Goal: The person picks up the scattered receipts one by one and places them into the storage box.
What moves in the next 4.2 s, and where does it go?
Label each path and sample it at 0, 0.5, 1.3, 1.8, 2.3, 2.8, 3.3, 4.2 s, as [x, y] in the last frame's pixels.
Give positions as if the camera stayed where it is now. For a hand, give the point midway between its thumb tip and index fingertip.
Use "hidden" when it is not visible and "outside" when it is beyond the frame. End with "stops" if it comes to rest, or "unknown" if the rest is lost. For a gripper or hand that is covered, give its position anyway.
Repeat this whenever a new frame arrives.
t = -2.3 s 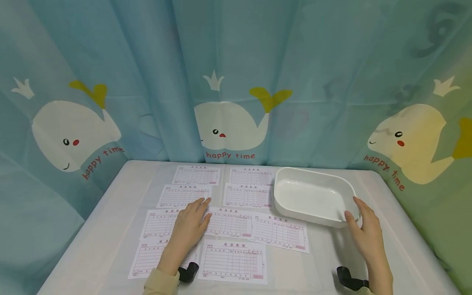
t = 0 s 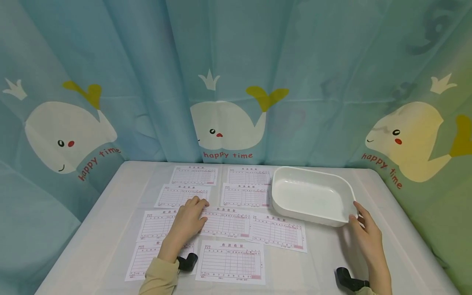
white receipt with red print: [224, 223] [225, 222] [228, 221] [229, 219] [231, 217] [236, 210] [245, 203] [267, 198]
left hand: [207, 213] [206, 209] [207, 210] [208, 210] [208, 207] [211, 203] [218, 199] [240, 192]

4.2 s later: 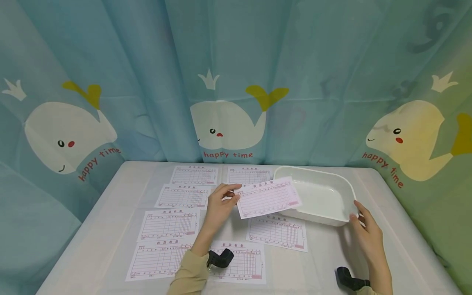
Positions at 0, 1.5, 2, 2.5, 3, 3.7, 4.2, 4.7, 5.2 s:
white receipt with red print: [268, 197] [302, 192] [309, 193] [311, 196] stops
left hand: [241, 192] [282, 180] [292, 179] [296, 181] [297, 179] [296, 179] [292, 181] [282, 189] [273, 199]

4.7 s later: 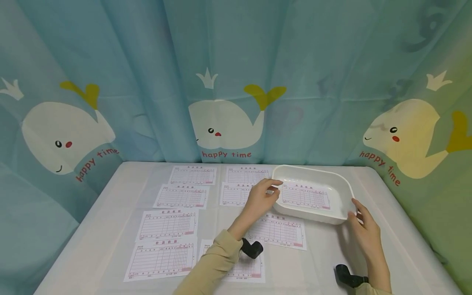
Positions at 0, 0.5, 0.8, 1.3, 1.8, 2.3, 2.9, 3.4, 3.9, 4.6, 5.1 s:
left hand: [281, 188] [272, 198] [266, 203] [259, 207] [254, 209] [255, 213] [257, 215] [257, 215] [257, 215] [258, 213] [257, 211]

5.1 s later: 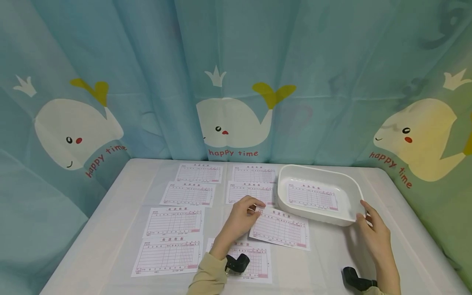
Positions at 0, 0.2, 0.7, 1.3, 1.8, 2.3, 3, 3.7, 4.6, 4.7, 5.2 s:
white receipt with red print: [280, 228] [278, 227] [275, 224] [278, 224] [288, 216] [304, 208] [313, 195] [317, 196] [314, 196] [314, 197] [309, 200]
left hand: [263, 211] [261, 209] [257, 206] [255, 205] [262, 202] [276, 195] [291, 184] [301, 180] [299, 176] [299, 176] [301, 183]

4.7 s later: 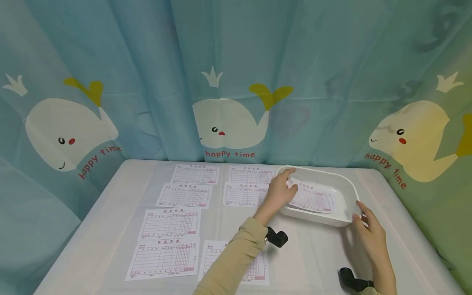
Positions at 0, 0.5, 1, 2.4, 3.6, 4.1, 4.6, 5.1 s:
left hand: [296, 177] [298, 184] [293, 196] [252, 228] [214, 240] [213, 245] [213, 246] [213, 249]

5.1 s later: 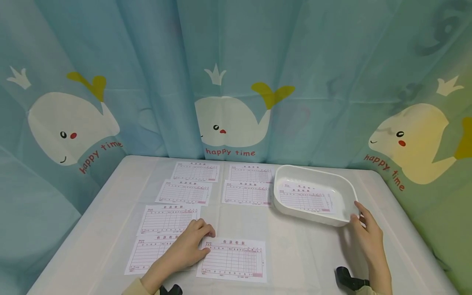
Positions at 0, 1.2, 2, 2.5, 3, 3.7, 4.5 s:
white receipt with red print: [232, 260] [238, 261] [251, 249] [261, 233] [269, 220] [284, 209] [297, 198]
left hand: [212, 246] [219, 243] [230, 234] [236, 222] [241, 212] [258, 203] [275, 191]

